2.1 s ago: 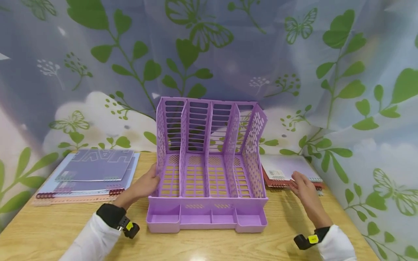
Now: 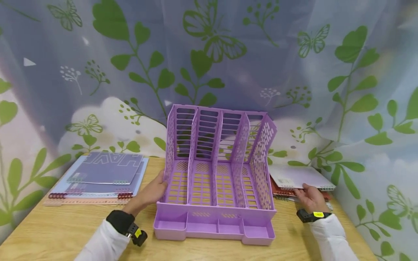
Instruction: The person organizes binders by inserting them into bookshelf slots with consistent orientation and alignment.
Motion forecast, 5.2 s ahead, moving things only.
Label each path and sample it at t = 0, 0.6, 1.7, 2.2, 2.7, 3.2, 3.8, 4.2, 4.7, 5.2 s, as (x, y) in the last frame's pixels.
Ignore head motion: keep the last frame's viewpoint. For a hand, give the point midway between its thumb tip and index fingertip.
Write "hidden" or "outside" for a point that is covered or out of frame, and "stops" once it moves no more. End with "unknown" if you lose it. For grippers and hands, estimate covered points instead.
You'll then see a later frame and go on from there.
pale lavender binder notebook: (300, 178) (317, 172) (296, 141) (261, 143) (255, 147) (247, 157) (252, 158) (262, 162) stops
right hand: (297, 181) (312, 177) (291, 160) (255, 164) (253, 169) (241, 170) (250, 174) (286, 173) (310, 198) (303, 192)

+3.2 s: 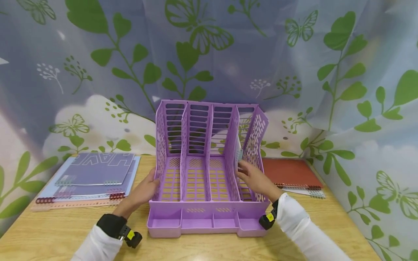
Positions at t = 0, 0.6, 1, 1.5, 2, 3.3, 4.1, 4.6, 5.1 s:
pale lavender binder notebook: (238, 151) (242, 152) (252, 155) stops
red binder notebook: (291, 173) (291, 173) (291, 173) (291, 173) (291, 173) hidden (330, 141) (271, 133) (248, 143)
right hand: (234, 164) (243, 167) (279, 164) (303, 188) (297, 182) unknown

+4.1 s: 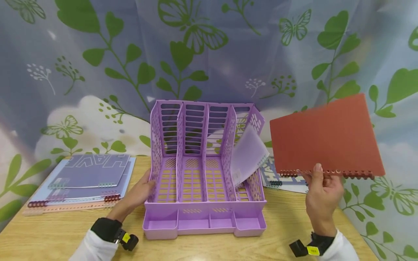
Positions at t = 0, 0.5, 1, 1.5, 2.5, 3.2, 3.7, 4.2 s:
red binder notebook: (325, 139) (267, 132) (244, 143) (238, 157) (249, 156) stops
purple binder notebook with bold cream lettering: (281, 173) (281, 173) (281, 173) (281, 173) (281, 173) (281, 173) (289, 166) (287, 168)
right hand: (311, 159) (263, 153) (239, 155) (231, 165) (286, 173) (298, 182) (287, 168) (287, 172)

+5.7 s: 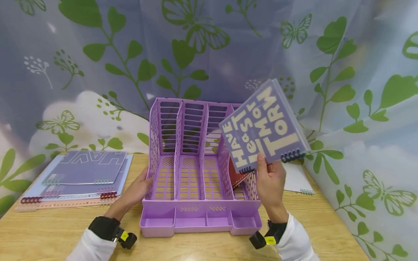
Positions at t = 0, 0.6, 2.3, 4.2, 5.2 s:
purple binder notebook with bold cream lettering: (263, 126) (220, 135) (205, 147) (209, 154) (209, 154)
right hand: (258, 149) (217, 154) (204, 163) (291, 188) unknown

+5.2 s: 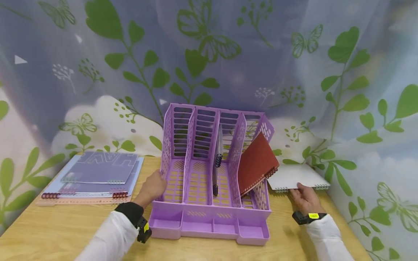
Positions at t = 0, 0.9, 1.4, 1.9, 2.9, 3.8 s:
white binder notebook: hidden (340, 174) (303, 159) (246, 143) (219, 158) (219, 160)

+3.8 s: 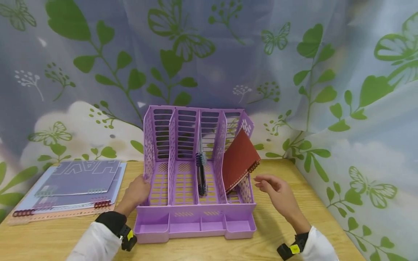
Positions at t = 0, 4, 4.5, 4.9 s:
purple binder notebook with outlined HAVE lettering: (80, 178) hidden (157, 140) (184, 143)
right hand: (254, 175) (243, 176) stops

